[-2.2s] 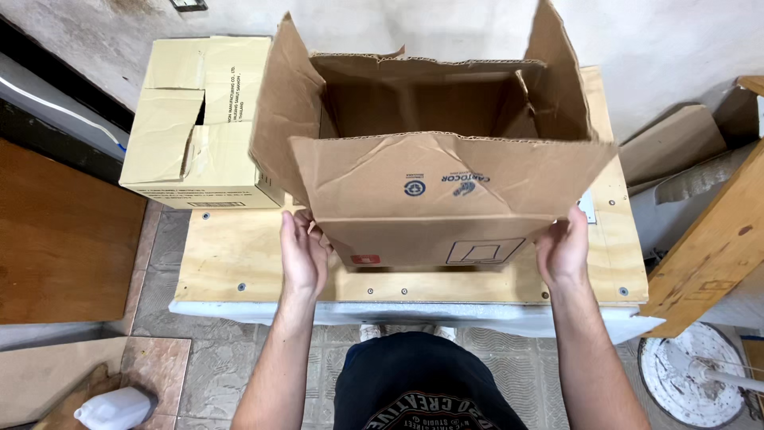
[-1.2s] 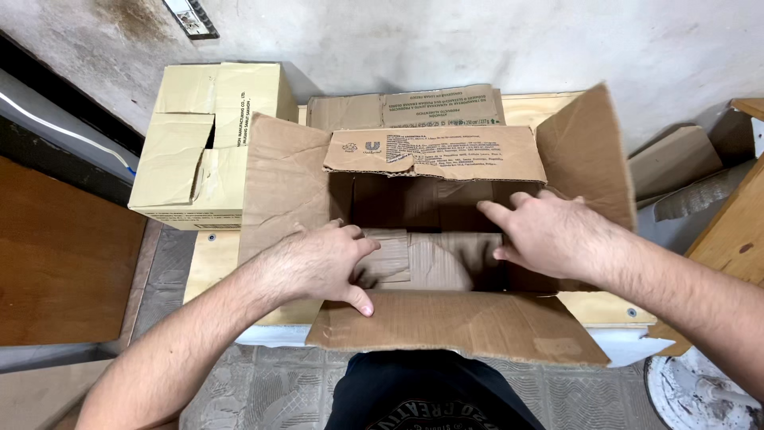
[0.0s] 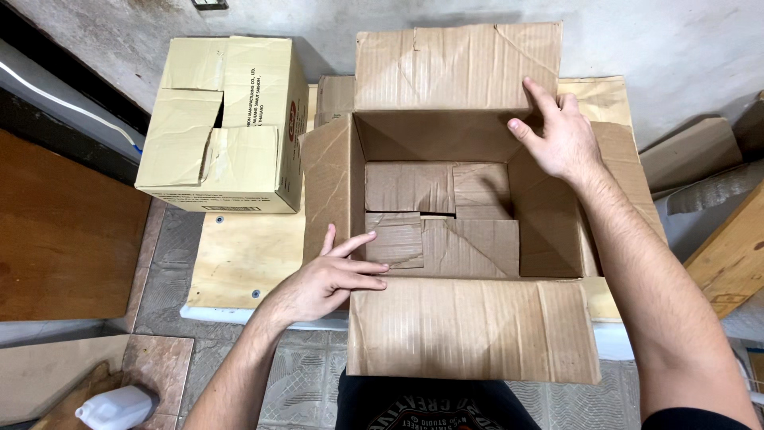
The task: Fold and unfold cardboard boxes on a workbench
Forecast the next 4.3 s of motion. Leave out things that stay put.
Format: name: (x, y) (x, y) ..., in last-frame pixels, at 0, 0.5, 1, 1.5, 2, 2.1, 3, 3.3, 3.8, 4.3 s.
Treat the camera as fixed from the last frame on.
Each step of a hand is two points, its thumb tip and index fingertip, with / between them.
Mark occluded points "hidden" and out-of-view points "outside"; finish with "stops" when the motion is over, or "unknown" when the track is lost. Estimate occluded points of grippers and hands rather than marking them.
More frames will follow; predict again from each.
large brown Cartocor cardboard box: (460, 203) (462, 170) (457, 176) (471, 175) (477, 193) (476, 193) (458, 228) (451, 223) (457, 245) (454, 258)
left hand: (348, 284)/(385, 285) (391, 265)/(367, 238) (358, 254)/(297, 241) (414, 274)/(405, 255) (425, 276)/(413, 250) (427, 281)/(417, 254) (606, 204)/(618, 195) (596, 189)/(596, 198) (556, 178)/(594, 221) (558, 188)/(575, 220)
right hand: (511, 122)/(527, 80) (522, 115)/(535, 77) (538, 103)/(541, 80) (565, 93)/(561, 87) (513, 143)/(516, 140) (484, 179)/(496, 146) (451, 252)/(466, 190) (453, 260)/(485, 220) (494, 255)/(494, 257) (496, 267)/(499, 250)

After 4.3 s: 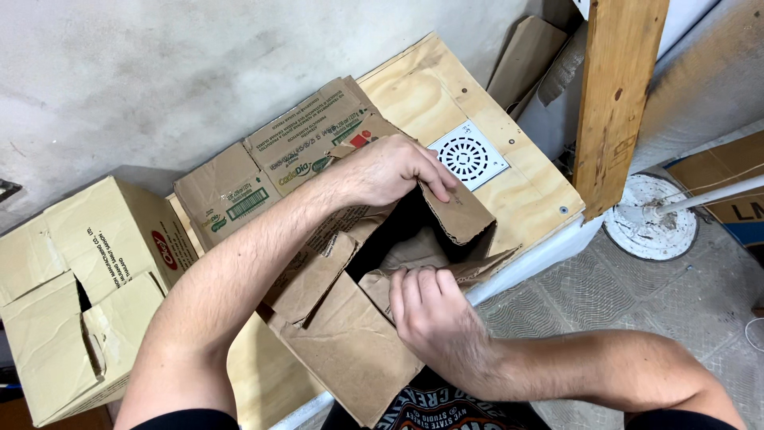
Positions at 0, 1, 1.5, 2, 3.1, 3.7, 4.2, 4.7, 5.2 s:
large brown Cartocor cardboard box: (382, 287) (370, 261) (390, 204) (422, 113) (458, 75) stops
small CadaDia cardboard box with green print: (284, 161) (284, 161) (284, 161) (284, 161) (284, 161) (298, 185) (302, 199) (332, 256) (338, 256)
left hand: (420, 181)/(448, 201) (296, 319)/(257, 294) (300, 290)/(269, 262) (402, 195)/(358, 179) (390, 187)/(377, 169) (290, 257)/(272, 233) (298, 280)/(297, 263) (334, 318)/(324, 311) (329, 282)/(306, 259)
right hand: (410, 286)/(404, 268) (396, 218)/(389, 162) (462, 185)/(486, 124) (432, 251)/(434, 196) (411, 186)/(399, 158) (341, 224)/(325, 196) (358, 243)/(351, 224) (386, 281)/(384, 265) (352, 260)/(346, 226)

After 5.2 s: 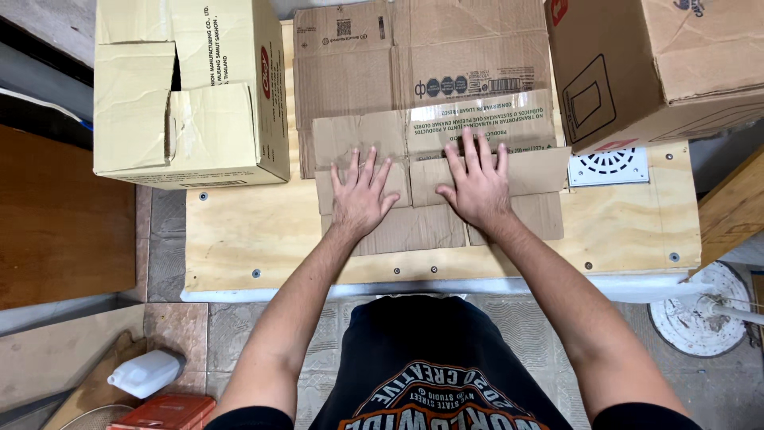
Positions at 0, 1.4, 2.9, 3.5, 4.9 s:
small CadaDia cardboard box with green print: (439, 173) (453, 169) (440, 171) (442, 154) (427, 178)
left hand: (398, 194)/(389, 160) (408, 173)/(428, 161) (418, 177)/(412, 163) (408, 163)/(417, 150) (403, 181)/(414, 163)
right hand: (436, 186)/(448, 149) (436, 214)/(447, 190) (489, 187)/(499, 138) (489, 171)/(488, 145) (501, 166)/(531, 129)

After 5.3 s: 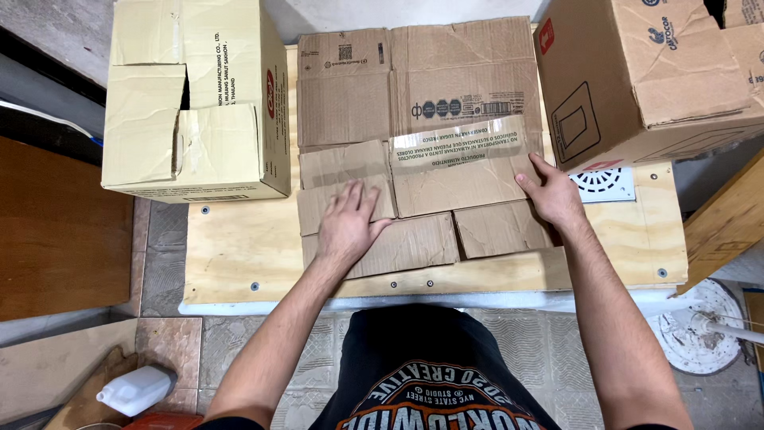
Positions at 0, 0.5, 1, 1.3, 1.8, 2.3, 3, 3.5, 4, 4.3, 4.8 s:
small CadaDia cardboard box with green print: (427, 197) (423, 198) (421, 183) (425, 176) (429, 179) (436, 212) (437, 228) (436, 240) (437, 253) (440, 252) (453, 216)
left hand: (391, 223)/(379, 186) (328, 221)/(303, 203) (312, 202)/(295, 200) (314, 209)/(294, 194) (319, 224)/(306, 198) (325, 234)/(311, 206) (297, 211)/(305, 205) (265, 214)/(283, 196) (297, 220)/(313, 212) (307, 222)/(319, 230) (314, 169)/(328, 180)
right hand: (518, 173)/(531, 155) (520, 175)/(533, 159) (521, 172)/(539, 167) (544, 171)/(552, 165) (548, 206)/(550, 186) (541, 179)/(570, 167) (588, 193)/(577, 172) (602, 205)/(580, 183) (584, 235)/(560, 215) (569, 237)/(564, 239) (603, 228)/(604, 224)

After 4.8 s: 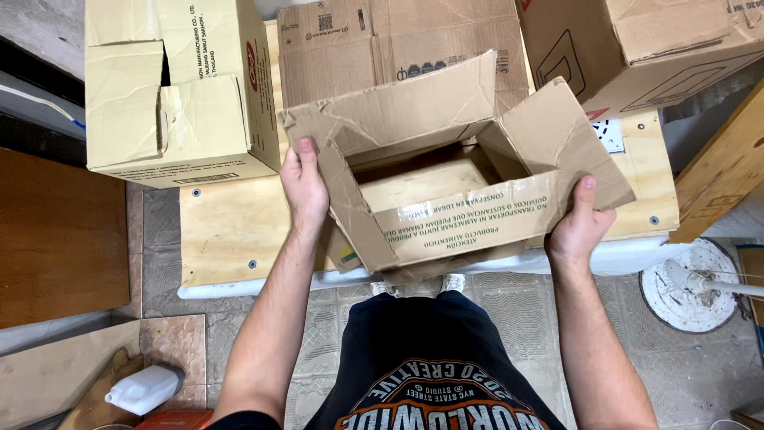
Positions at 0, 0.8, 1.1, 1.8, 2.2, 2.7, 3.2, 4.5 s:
small CadaDia cardboard box with green print: (444, 179) (434, 150) (425, 142) (412, 147) (405, 161) (411, 172) (413, 168) (421, 166)
left hand: (302, 142)/(317, 153) (329, 90)/(334, 98) (337, 109)/(322, 91) (358, 167)/(353, 160) (354, 217)/(348, 206) (341, 257)/(380, 230) (364, 208)/(348, 189) (391, 222)/(391, 200)
right hand: (592, 177)/(594, 175) (522, 156)/(535, 140) (533, 125)/(569, 99) (448, 119)/(453, 63) (457, 101)/(458, 82) (462, 98)/(460, 79) (464, 101)/(462, 81) (501, 72)/(489, 62)

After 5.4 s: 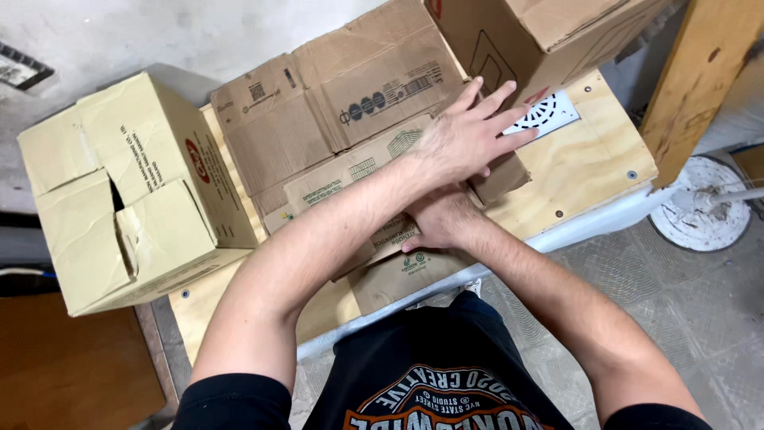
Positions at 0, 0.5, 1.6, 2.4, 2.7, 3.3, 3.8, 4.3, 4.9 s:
small CadaDia cardboard box with green print: (400, 209) (408, 212) (396, 203) (377, 201) (366, 158) (374, 149) (368, 169) (368, 167) (374, 186)
left hand: (483, 173)/(526, 126) (463, 157)/(463, 163) (392, 180)/(408, 159) (326, 217)/(267, 206) (236, 248)/(243, 206) (327, 258)/(298, 244) (375, 274)/(378, 281) (339, 201)/(327, 191) (361, 261)/(345, 231)
right hand: (400, 251)/(394, 193) (406, 251)/(397, 195) (399, 224)/(406, 184) (414, 138)/(436, 110) (514, 94)/(482, 94) (483, 179)/(483, 135) (451, 229)/(456, 220) (404, 169)/(394, 148) (400, 161)/(389, 115)

